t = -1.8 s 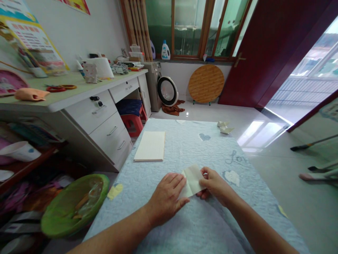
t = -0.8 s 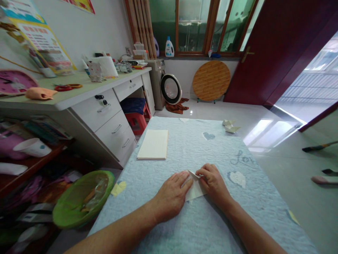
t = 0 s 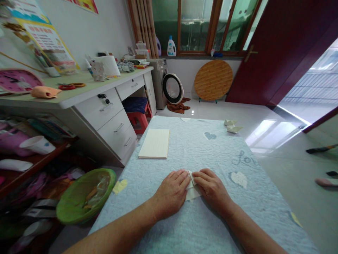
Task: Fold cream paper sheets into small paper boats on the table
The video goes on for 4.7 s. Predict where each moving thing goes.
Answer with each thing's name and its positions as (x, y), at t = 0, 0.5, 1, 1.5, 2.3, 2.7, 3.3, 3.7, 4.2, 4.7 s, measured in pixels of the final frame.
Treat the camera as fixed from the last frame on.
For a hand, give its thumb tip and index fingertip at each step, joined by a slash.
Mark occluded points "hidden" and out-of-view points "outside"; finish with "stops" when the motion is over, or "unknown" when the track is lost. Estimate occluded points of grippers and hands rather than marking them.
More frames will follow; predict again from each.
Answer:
folded cream paper sheet: (192, 187) (191, 188) (192, 188) (193, 189) (192, 189) (192, 190) (197, 187) (199, 186) (196, 186) (197, 183)
left hand: (187, 190)/(193, 178) (186, 190)/(193, 177) (188, 189)/(193, 178) (188, 190)/(194, 178) (187, 190)/(194, 178) (187, 189)/(194, 177) (187, 191)/(194, 179) (188, 195)/(196, 186) (191, 194)/(194, 191) (191, 205)/(195, 184)
right hand: (195, 181)/(192, 185) (194, 183)/(192, 186) (195, 182)/(194, 185) (195, 183)/(192, 184) (196, 185)/(192, 186) (199, 188)/(192, 188) (219, 202)/(205, 194) (212, 183)/(209, 183) (204, 181)/(205, 183) (205, 176)/(205, 179)

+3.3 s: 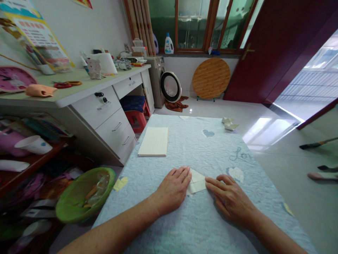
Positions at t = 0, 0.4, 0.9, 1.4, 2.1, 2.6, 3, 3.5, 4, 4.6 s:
folded cream paper sheet: (196, 183) (198, 182) (195, 181) (196, 179) stops
left hand: (187, 187)/(193, 175) (188, 191)/(195, 182) (190, 189)/(193, 186) (191, 200)/(194, 179) (190, 184)/(193, 181) (188, 185)/(186, 186) unknown
right hand: (217, 195)/(204, 188) (210, 178)/(207, 179) (203, 176)/(204, 178) (204, 172)/(204, 175) (200, 189)/(196, 179) (199, 188)/(196, 179) (199, 185)/(194, 181) (199, 182)/(197, 186) (203, 178)/(203, 183) (204, 175)/(206, 180)

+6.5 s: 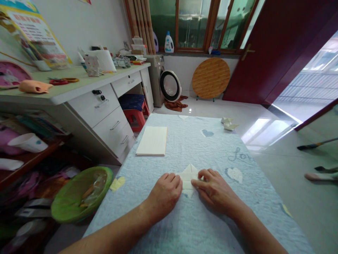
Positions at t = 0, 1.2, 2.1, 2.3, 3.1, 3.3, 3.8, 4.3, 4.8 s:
folded cream paper sheet: (189, 178) (191, 177) (193, 175) (194, 173) (192, 176) (191, 176) stops
left hand: (179, 188)/(181, 185) (173, 184)/(175, 189) (186, 180)/(188, 173) (190, 181)/(188, 176) (182, 183)/(186, 184) (181, 184)/(183, 186) (184, 181)/(181, 181) (182, 175)/(179, 179) (180, 174)/(177, 178)
right hand: (199, 188)/(193, 187) (203, 177)/(206, 174) (201, 177)/(200, 166) (196, 184)/(193, 173) (204, 181)/(200, 182) (204, 184)/(199, 183) (203, 178)/(204, 182) (203, 175)/(206, 180) (203, 173)/(207, 179)

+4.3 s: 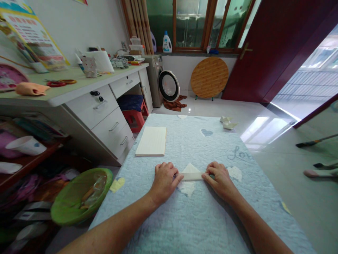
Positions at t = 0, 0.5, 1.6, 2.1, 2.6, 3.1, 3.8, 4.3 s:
left hand: (182, 175)/(179, 178) (180, 173)/(177, 177) (180, 175)/(179, 173) (185, 184)/(190, 182) (185, 187)/(189, 181) (179, 187)/(179, 185) (174, 183)/(173, 189) (178, 184)/(181, 183)
right hand: (203, 174)/(206, 179) (203, 173)/(206, 178) (203, 173)/(206, 178) (204, 172)/(206, 175) (198, 185)/(189, 185) (197, 187)/(190, 185) (215, 182)/(210, 186) (202, 181)/(198, 180)

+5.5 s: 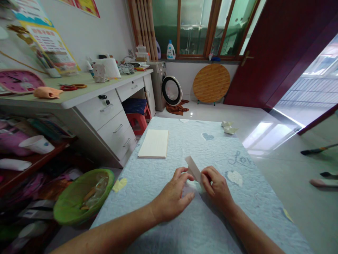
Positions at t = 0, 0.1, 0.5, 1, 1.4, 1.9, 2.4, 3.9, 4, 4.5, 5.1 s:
folded cream paper sheet: (194, 171) (196, 175) (195, 181) (192, 180) (192, 178) (197, 180) (198, 178) (192, 185) (192, 186) (196, 199) (199, 186)
left hand: (191, 195)/(195, 182) (194, 196)/(196, 179) (201, 198)/(193, 179) (198, 191)/(189, 177) (194, 191)/(190, 177) (195, 194)/(194, 172) (194, 193)/(192, 169) (189, 173)/(188, 171) (191, 174)/(186, 168) (197, 184)/(191, 167) (192, 190)/(197, 183)
right hand: (203, 175)/(201, 179) (202, 176)/(200, 180) (196, 183)/(196, 186) (191, 179)/(194, 183) (191, 181)/(192, 182) (194, 182)/(192, 178) (195, 178)/(195, 178) (199, 183)/(191, 179) (198, 186)/(191, 179) (194, 179)/(196, 184) (199, 170)/(202, 176)

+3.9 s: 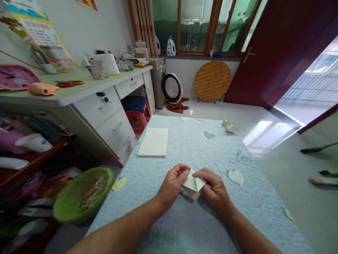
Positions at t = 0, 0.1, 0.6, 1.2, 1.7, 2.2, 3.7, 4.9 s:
folded cream paper sheet: (193, 185) (193, 186) (198, 199) (201, 186) (195, 176) (195, 177) (191, 186) (190, 191)
left hand: (190, 172)/(189, 170) (192, 174)/(186, 167) (198, 184)/(193, 166) (193, 189)/(198, 183) (195, 182)/(192, 171) (193, 178)/(196, 176) (192, 176)/(190, 167) (192, 177)/(192, 169)
right hand: (200, 183)/(192, 179) (199, 186)/(192, 178) (195, 179)/(198, 184) (201, 169)/(204, 176) unknown

